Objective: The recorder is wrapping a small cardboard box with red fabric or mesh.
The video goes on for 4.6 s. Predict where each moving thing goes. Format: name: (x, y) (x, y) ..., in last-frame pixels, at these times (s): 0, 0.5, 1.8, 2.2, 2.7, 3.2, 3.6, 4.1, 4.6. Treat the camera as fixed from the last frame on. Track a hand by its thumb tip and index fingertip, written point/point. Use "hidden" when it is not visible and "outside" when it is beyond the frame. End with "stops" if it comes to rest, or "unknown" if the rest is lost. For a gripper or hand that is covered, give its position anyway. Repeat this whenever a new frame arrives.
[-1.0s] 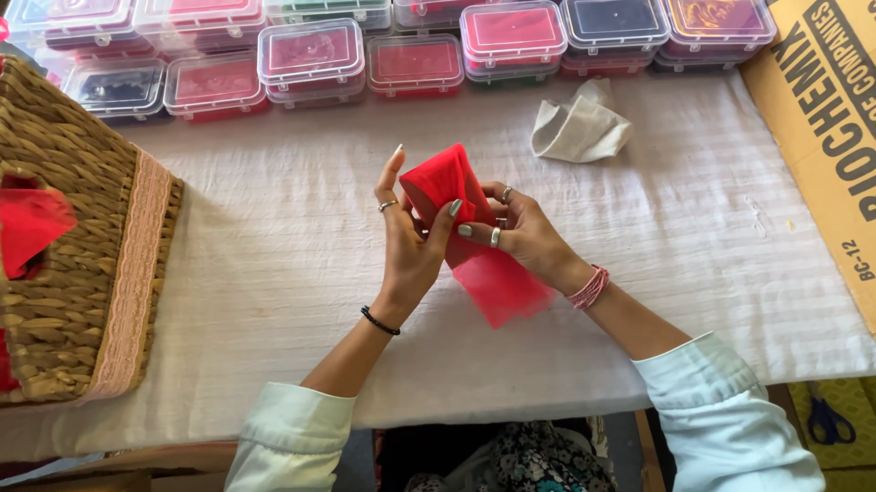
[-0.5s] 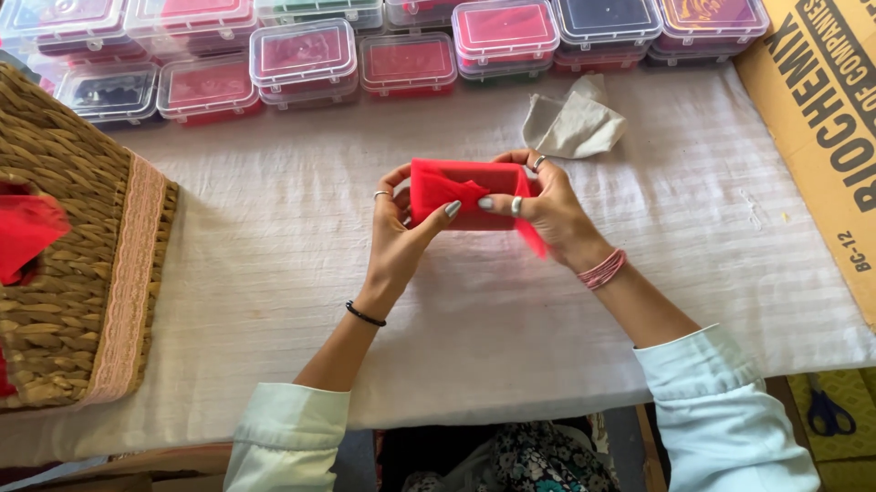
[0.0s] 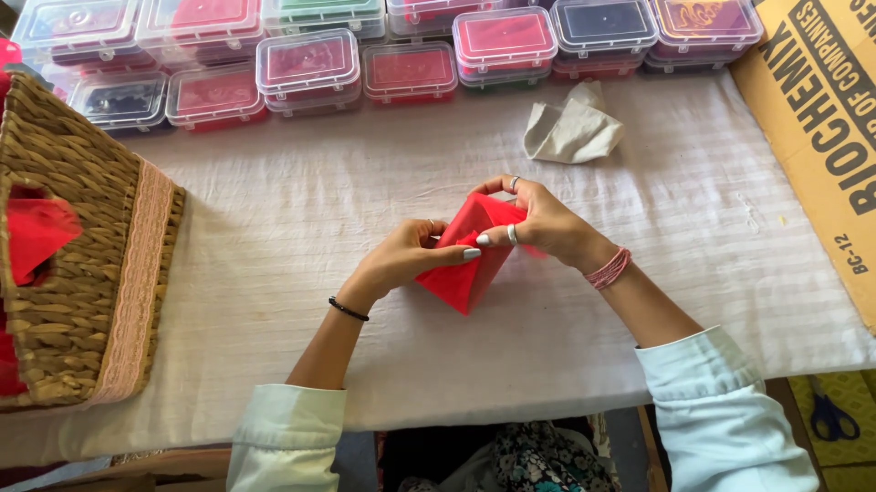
small box wrapped in red mesh fabric: (467, 254) (470, 246) (483, 237) (488, 242) (492, 248) (492, 246) (490, 242) (469, 231) (463, 227)
left hand: (469, 253)/(466, 244) (462, 249)/(464, 228) (480, 248)/(473, 218) (486, 257)/(480, 225) (491, 261)/(485, 228) (489, 260)/(483, 225) (487, 255)/(480, 224) (467, 228)/(456, 211) (459, 221)/(448, 208)
right hand: (481, 243)/(473, 197) (520, 190)/(516, 163) (513, 178)/(521, 158) (524, 186)/(513, 175) (520, 179)/(535, 179) (519, 182)/(528, 146) (524, 174)/(515, 166) (495, 222)/(476, 207) (493, 227)/(466, 217)

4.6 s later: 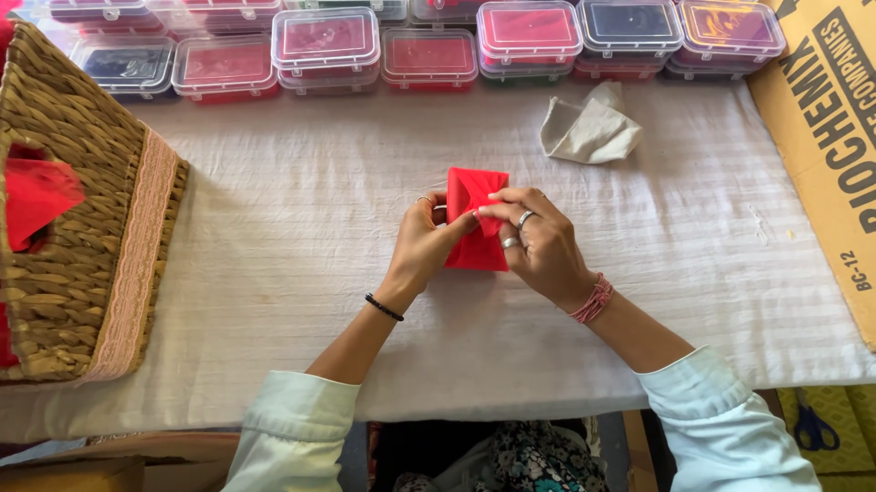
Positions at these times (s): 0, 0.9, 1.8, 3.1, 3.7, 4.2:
small box wrapped in red mesh fabric: (478, 219) (463, 207) (453, 199) (476, 126) (460, 111) (461, 96)
left hand: (474, 213)/(462, 199) (455, 197)/(444, 193) (411, 179)/(442, 182) (446, 192)/(407, 156) (458, 209)/(418, 148) (448, 202)/(417, 143)
right hand: (510, 221)/(484, 209) (490, 223)/(476, 211) (476, 237)/(461, 207) (501, 120)/(501, 113) (490, 124)/(507, 100) (487, 133)/(506, 87)

